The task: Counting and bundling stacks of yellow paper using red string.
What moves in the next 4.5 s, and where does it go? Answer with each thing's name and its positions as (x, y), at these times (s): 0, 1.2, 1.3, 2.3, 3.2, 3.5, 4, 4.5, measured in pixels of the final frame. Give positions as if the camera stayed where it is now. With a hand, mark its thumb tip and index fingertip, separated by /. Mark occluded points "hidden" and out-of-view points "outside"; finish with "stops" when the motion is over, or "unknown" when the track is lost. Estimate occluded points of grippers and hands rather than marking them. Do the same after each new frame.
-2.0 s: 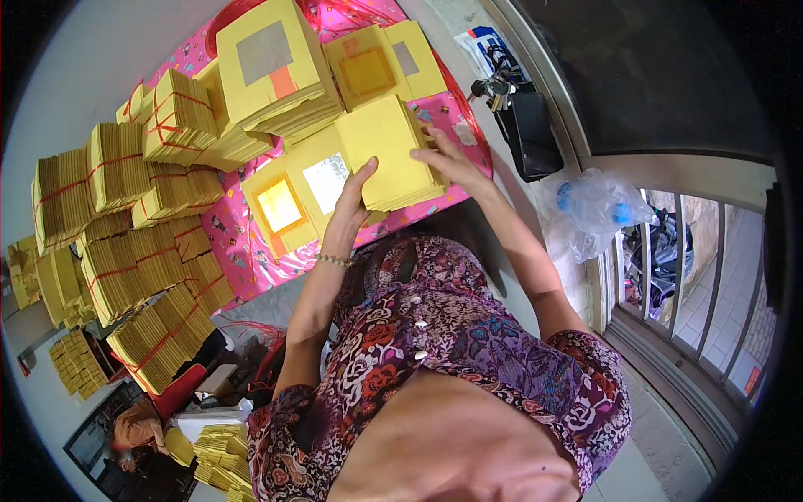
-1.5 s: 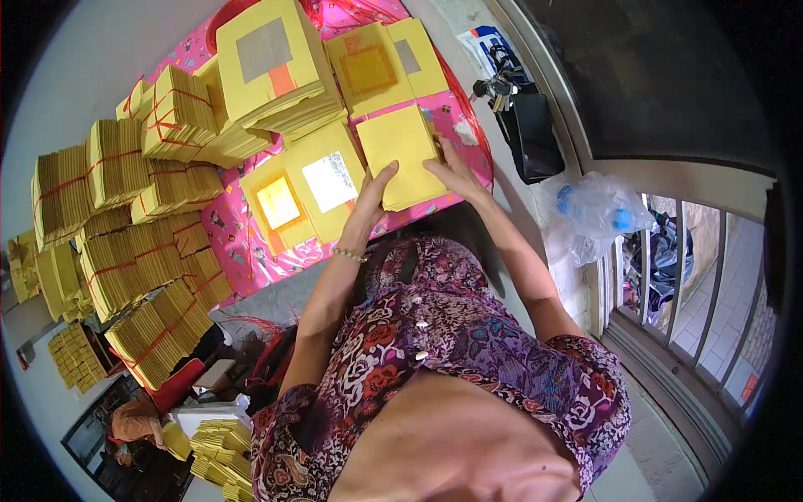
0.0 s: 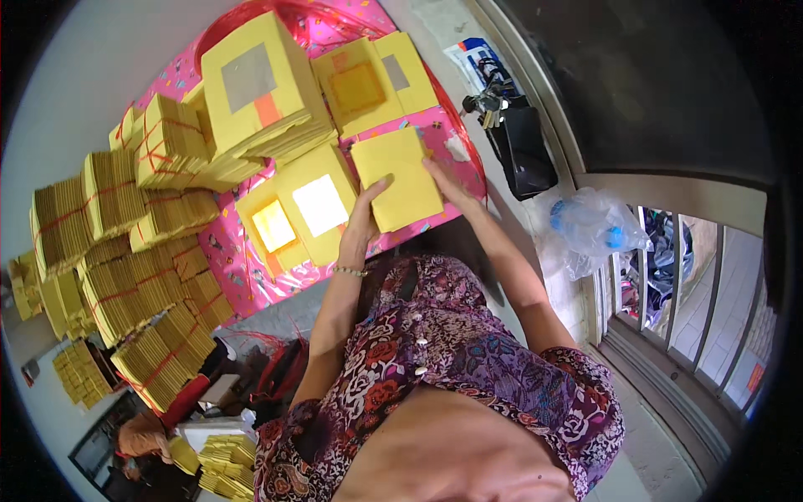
red plastic string: hidden hidden hidden hidden (408, 99) (392, 126) (383, 138) (392, 163)
left hand: (385, 180)/(389, 171) (368, 176)/(353, 157) (369, 176)/(351, 155) (376, 174)/(349, 149) (385, 171)/(385, 165) (372, 174)/(380, 157) (377, 159)/(378, 161) (364, 165)/(367, 164)
right hand: (420, 161)/(414, 161) (417, 161)/(436, 132) (414, 161)/(432, 131) (410, 120)/(412, 110) (413, 152)/(417, 148) (389, 183)/(394, 177) (401, 164)/(406, 163) (419, 160)/(425, 155)

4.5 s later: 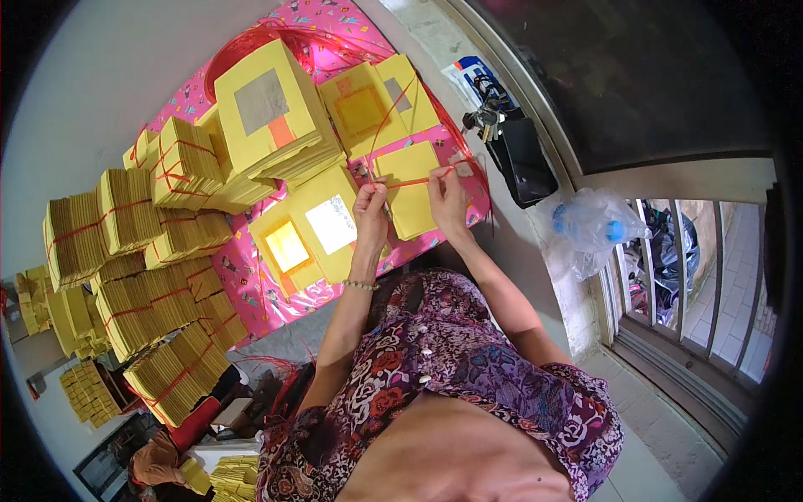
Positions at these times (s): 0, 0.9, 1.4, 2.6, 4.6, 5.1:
thick stack of folded yellow paper: (410, 191) (410, 191) (410, 195) (366, 218) (369, 242) (348, 232)
red plastic string: (406, 183) (410, 192) (409, 200) (329, 145) (308, 209) (306, 230)
left hand: (380, 186)/(383, 185) (372, 195)/(380, 195) (386, 197)/(394, 194) (334, 204)/(344, 201) (315, 212)/(327, 214) (259, 230)/(277, 239)
right hand: (432, 179)/(437, 174) (447, 173)/(450, 180) (439, 180)/(445, 188) (422, 162)/(413, 163) (334, 207)/(327, 197) (373, 268)/(368, 241)

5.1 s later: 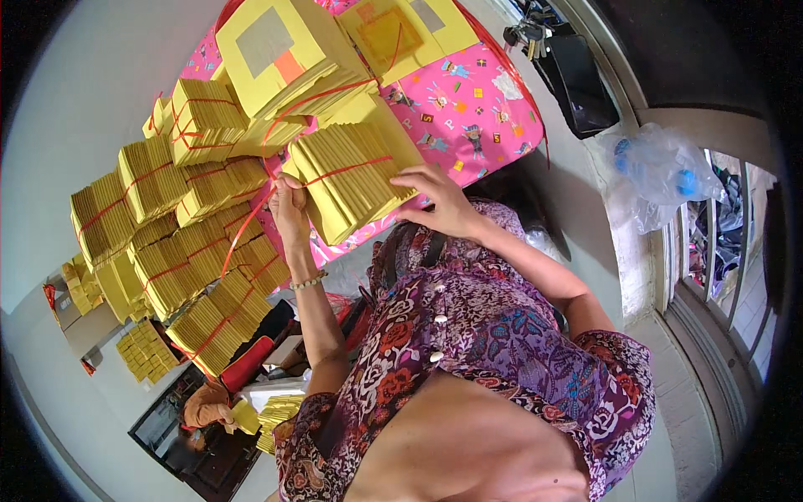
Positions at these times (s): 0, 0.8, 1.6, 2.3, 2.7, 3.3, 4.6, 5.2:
thick stack of folded yellow paper: (351, 176) (346, 177) (347, 177) (352, 175) (360, 164) (378, 159) (383, 162) (391, 159)
red plastic string: (329, 173) (327, 177) (327, 177) (329, 174) (342, 156) (361, 141) (354, 124) (360, 120)
thin batch of folded yellow paper: hidden hidden hidden hidden hidden hidden (467, 129) (457, 116)
left hand: (278, 178)/(298, 185) (271, 185)/(291, 190) (274, 184)/(292, 189) (277, 179)/(298, 184) (326, 151)/(347, 157) (357, 137)/(369, 143) (347, 125)/(370, 131) (359, 125)/(377, 131)
right hand: (405, 211)/(397, 181) (387, 210)/(383, 192) (379, 206)/(387, 188) (377, 211)/(390, 185) (378, 205)/(394, 177) (402, 181)/(419, 165) (500, 141)/(482, 119) (374, 117)/(372, 111)

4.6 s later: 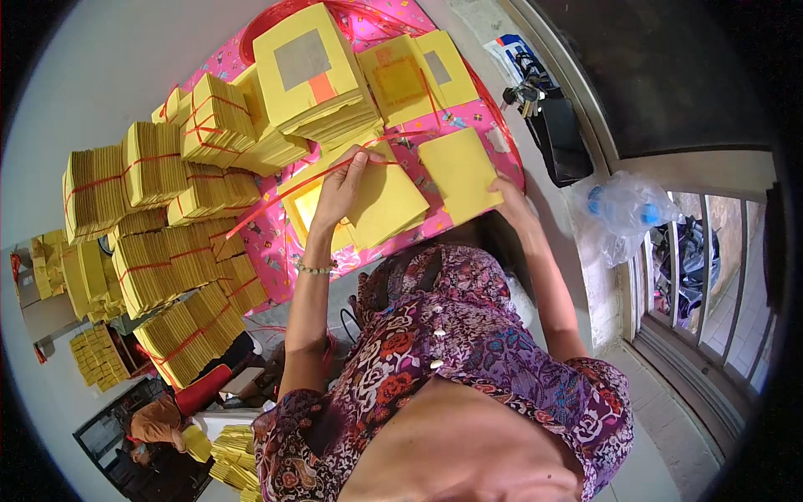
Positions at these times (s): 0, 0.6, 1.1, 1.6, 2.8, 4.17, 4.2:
thick stack of folded yellow paper: (379, 196) (386, 194) (381, 188) (387, 191) (387, 181) (378, 177) (379, 177)
red plastic string: (366, 153) (373, 150) (388, 176) (392, 181) (386, 177) (379, 173) (380, 174)
thin batch of folded yellow paper: (460, 174) (461, 156) stops
left hand: (362, 152)/(379, 162) (372, 154)/(385, 164) (368, 185)/(376, 179) (357, 194)/(368, 192) (352, 129)/(356, 131) (321, 181)/(329, 173) (322, 180)/(330, 172)
right hand: (487, 189)/(473, 168) (389, 149)/(385, 145) (428, 150)/(426, 154) (430, 155)/(427, 159) (422, 213)/(420, 211) (431, 152)/(433, 156) (430, 151)/(431, 155)

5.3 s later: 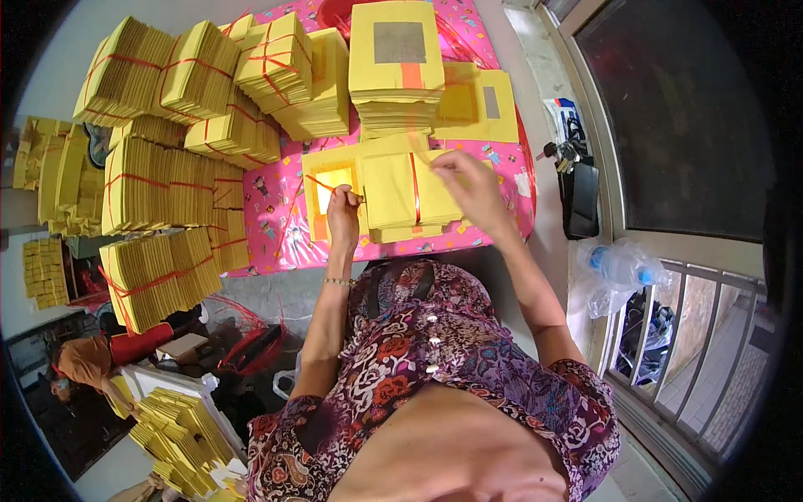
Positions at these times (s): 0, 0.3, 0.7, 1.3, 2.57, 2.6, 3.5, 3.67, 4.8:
thick stack of folded yellow paper: (412, 190) (412, 190) (412, 190) (416, 191) (372, 190) (372, 191) (381, 185) (380, 184) (369, 188)
red plastic string: (415, 190) (420, 186) (423, 188) (425, 186) (392, 179) (392, 179) (386, 164) (386, 169) (397, 155)
left hand: (338, 188)/(349, 187) (360, 197)/(357, 192) (362, 195)/(362, 192) (355, 185)/(370, 199) (389, 168)/(390, 180) (390, 170)/(391, 181) (372, 175)/(376, 163) (366, 182)/(367, 173) (393, 158)/(389, 159)
right hand: (442, 168)/(444, 165) (379, 199)/(379, 195) (379, 199)/(380, 193) (381, 195)/(381, 189) (409, 179)/(411, 179) (407, 181)/(409, 180) (406, 162)/(416, 156) (414, 167)/(424, 164) (402, 162)/(405, 156)

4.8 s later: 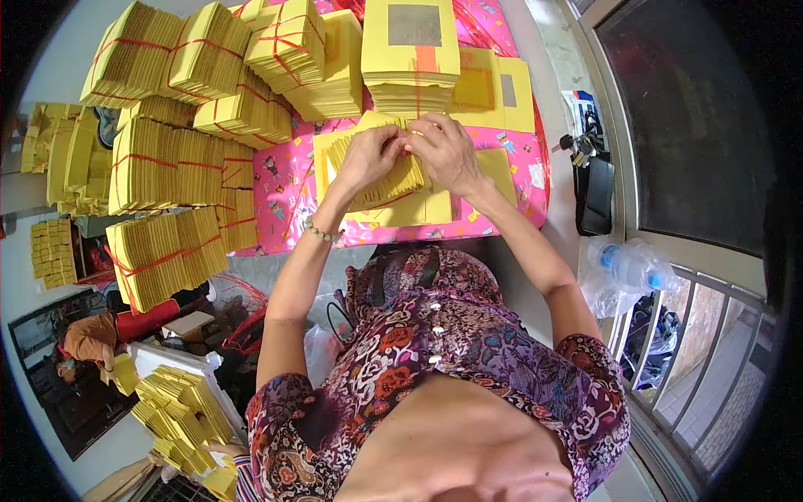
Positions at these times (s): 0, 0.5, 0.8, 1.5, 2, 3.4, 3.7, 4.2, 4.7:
red plastic string: (408, 138) (409, 152) (406, 159) (402, 146) (405, 150) (401, 158) stops
left hand: (404, 141)/(400, 142) (405, 149)/(402, 148) (401, 159)/(399, 156) (394, 158)/(404, 146) (395, 162)/(399, 152) (400, 124)/(400, 119) stops
right hand: (413, 145)/(416, 139) (413, 160)/(424, 158) (414, 153)/(408, 141) (411, 146)/(401, 140) (415, 149)/(417, 143) (409, 129)/(406, 127) stops

